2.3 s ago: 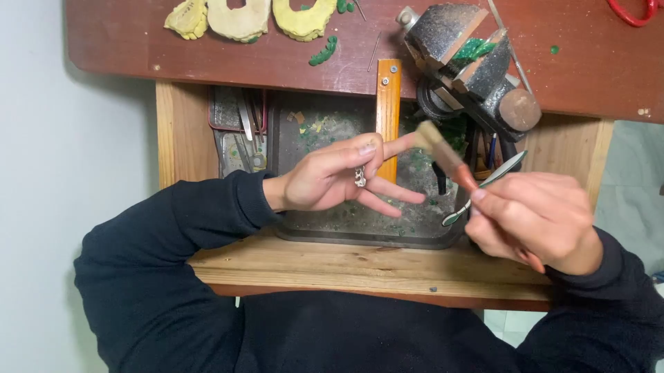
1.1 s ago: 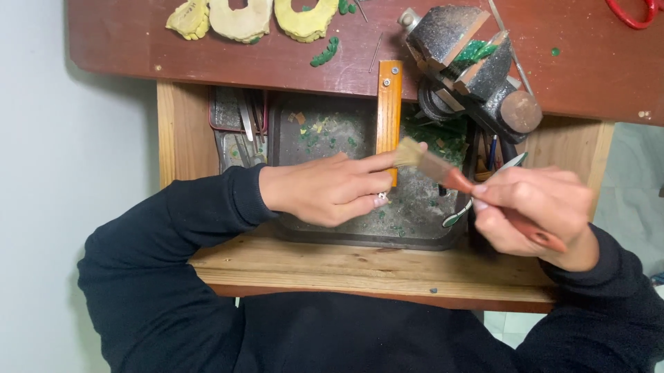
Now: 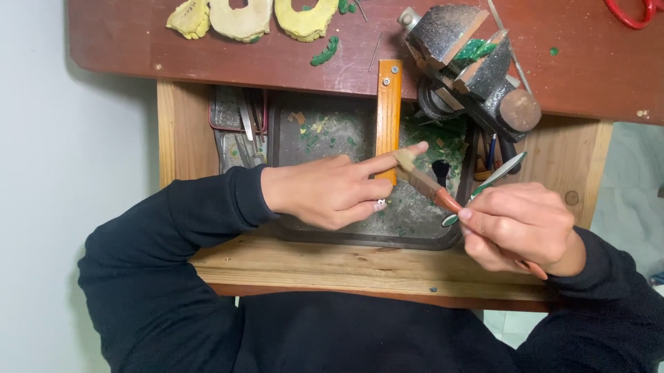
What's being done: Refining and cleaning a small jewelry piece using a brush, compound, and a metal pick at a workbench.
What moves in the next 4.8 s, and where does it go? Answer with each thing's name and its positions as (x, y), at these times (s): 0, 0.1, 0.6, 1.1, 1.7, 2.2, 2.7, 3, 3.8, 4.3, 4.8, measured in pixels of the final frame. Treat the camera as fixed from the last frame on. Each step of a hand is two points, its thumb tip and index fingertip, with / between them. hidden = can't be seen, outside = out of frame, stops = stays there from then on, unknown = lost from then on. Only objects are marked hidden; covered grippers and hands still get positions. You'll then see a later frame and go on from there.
orange-handled paintbrush: (454, 205) (460, 196) (500, 192) (482, 188) (487, 183) (475, 195) (492, 204) (468, 226) (491, 209) (443, 213) (454, 195)
silver teeth grill: (381, 204) (380, 205) (386, 186) (377, 206) (376, 200) (355, 164) (352, 163) (354, 167) (377, 167) (386, 140) (384, 146)
left hand: (382, 207)/(366, 205) (381, 207)/(367, 206) (381, 185)/(404, 184) (385, 206)/(414, 142) (377, 208)/(421, 150) (334, 166)/(420, 168) (326, 167)/(407, 162) (354, 169)/(417, 172) (386, 184)/(380, 160) (379, 144)/(374, 139) (381, 166)/(387, 129)
right hand: (465, 219)/(468, 219) (474, 209)/(479, 208) (519, 202)/(523, 199) (496, 197)/(496, 201) (500, 190)/(500, 198) (494, 189)/(488, 196) (514, 208)/(513, 205) (473, 268)/(478, 244) (503, 229)/(511, 224) (450, 246)/(450, 230) (463, 229)/(468, 213)

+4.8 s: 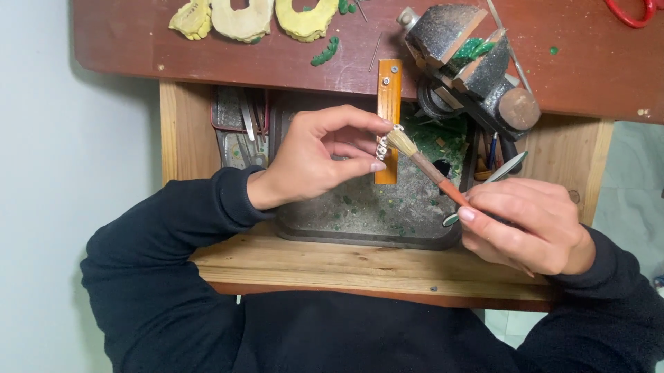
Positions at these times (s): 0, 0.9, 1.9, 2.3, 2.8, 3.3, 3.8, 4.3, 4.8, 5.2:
orange-handled paintbrush: (453, 193) (481, 175) (476, 191) (447, 189) (452, 196) (454, 201) (454, 203) (465, 197) (454, 213) (457, 208)
silver teeth grill: (384, 145) (390, 166) (385, 179) (384, 160) (399, 148) (393, 151) (396, 154) (384, 179) (393, 162) (386, 171)
left hand: (381, 165)/(387, 128) (381, 184)/(400, 123) (376, 181)/(406, 129) (384, 181)/(390, 108) (380, 179)/(393, 113) (379, 179)/(398, 122) (380, 193)/(395, 162) (383, 188)/(398, 103) (380, 183)/(401, 106) (385, 191)/(402, 109)
right hand: (462, 227)/(467, 211) (496, 183)/(497, 179) (492, 200)/(494, 195) (459, 216)/(457, 205) (460, 218)/(464, 206) (462, 213)/(469, 212) (466, 220)/(471, 209) (473, 214)/(477, 206) (464, 222)/(471, 224) (465, 230)/(468, 219)

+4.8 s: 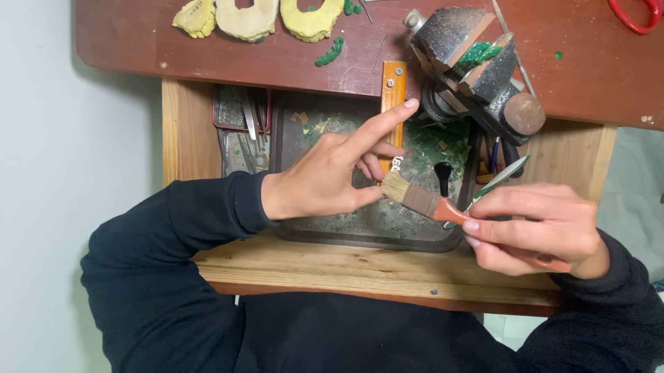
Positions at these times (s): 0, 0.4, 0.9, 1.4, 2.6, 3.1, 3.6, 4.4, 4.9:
orange-handled paintbrush: (458, 217) (461, 212) (455, 220) (454, 224) (461, 215) (460, 214) (458, 216) (481, 186) (476, 192)
left hand: (382, 185)/(407, 108) (387, 193)/(408, 111) (381, 184)/(411, 114) (382, 184)/(422, 124) (389, 187)/(409, 110) (390, 193)/(411, 115) (387, 198)/(411, 116) (392, 183)/(402, 107) (392, 187)/(409, 118)
right hand: (467, 226)/(475, 229) (469, 234)/(472, 223) (465, 232)/(475, 232) (462, 249)/(470, 237) (473, 226)/(474, 225) (464, 221)/(476, 226) (467, 228)/(472, 228) (489, 198)/(496, 196) (480, 205)/(484, 202)

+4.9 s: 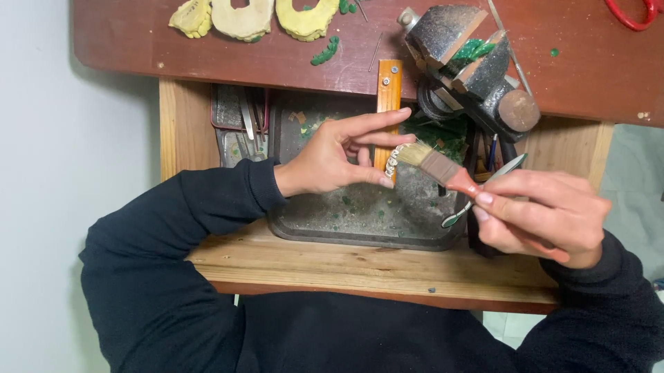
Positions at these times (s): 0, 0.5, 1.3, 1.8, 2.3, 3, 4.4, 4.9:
orange-handled paintbrush: (472, 190) (500, 202) (495, 216) (493, 210) (483, 226) (484, 227) (482, 215) (449, 217)
silver teeth grill: (393, 159) (395, 157) (397, 166) (394, 171) (394, 191) (395, 191) (387, 153) (388, 168)
left hand: (389, 185)/(405, 117) (388, 186)/(408, 118) (390, 194)/(407, 136) (393, 203)/(400, 142) (391, 222)/(402, 131) (392, 223)/(403, 137) (384, 158)/(397, 130) (391, 162)/(393, 157)
right hand: (477, 202)/(480, 199) (517, 212)/(518, 208) (517, 227)/(514, 223) (510, 224)/(512, 218) (498, 242)/(498, 237) (502, 244)/(499, 237) (486, 232)/(493, 227) (453, 256)/(460, 234)

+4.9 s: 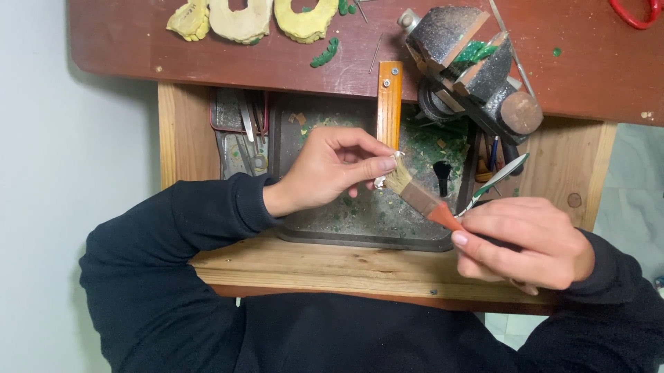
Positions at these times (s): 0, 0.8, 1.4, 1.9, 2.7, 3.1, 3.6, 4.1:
orange-handled paintbrush: (450, 221) (462, 216) (452, 223) (450, 227) (484, 228) (565, 226) (609, 24) (592, 12)
silver teeth grill: (388, 171) (387, 175) (390, 171) (392, 176) (387, 170) (386, 170) (386, 160) (391, 151)
left hand: (391, 166)/(393, 160) (387, 175)/(400, 157) (391, 170)/(404, 152) (394, 174)/(406, 158) (385, 168)/(405, 147) (384, 168)/(405, 147) (386, 168)/(403, 137) (387, 185)/(402, 124)
right hand: (454, 260)/(461, 239) (464, 242)/(476, 231) (459, 238)/(466, 235) (457, 240)/(468, 240) (500, 245)/(501, 242) (582, 256)/(595, 248) (600, 51)/(594, 34) (588, 46)/(579, 23)

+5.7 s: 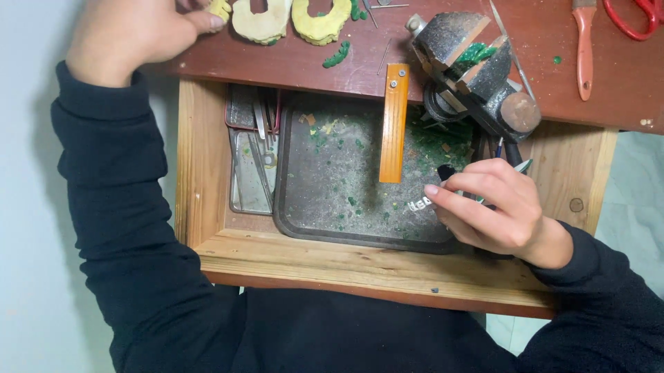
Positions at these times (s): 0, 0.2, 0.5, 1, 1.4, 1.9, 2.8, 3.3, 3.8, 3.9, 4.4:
silver teeth grill: (420, 203) (430, 208) (422, 208) (411, 204) (408, 195) (410, 203) (409, 206) (415, 194) (413, 194) (417, 197) (410, 199)
small yellow dental model: (218, 10) (235, 28) (409, 185) (418, 186) (418, 182) (412, 192) (411, 200) (418, 187) (412, 189) (416, 191) (409, 191)
left hand: (213, 17)/(193, 16) (259, 76)/(255, 34) (403, 190)/(401, 166) (417, 191)/(412, 178) (413, 215)/(417, 180) (404, 208)/(424, 187) (408, 213)/(420, 194) (405, 209)/(421, 182) (401, 205)/(406, 188) (400, 210)/(405, 193) (403, 208)/(407, 184)
right hand: (435, 197)/(430, 189) (449, 200)/(444, 193) (451, 203)/(439, 195) (437, 198)/(428, 191) (429, 193)/(426, 184) (418, 204)/(421, 183) (421, 208)/(419, 194) (429, 195)/(434, 177) (425, 194)/(431, 185) (426, 198)/(434, 188) (422, 208)/(432, 186)

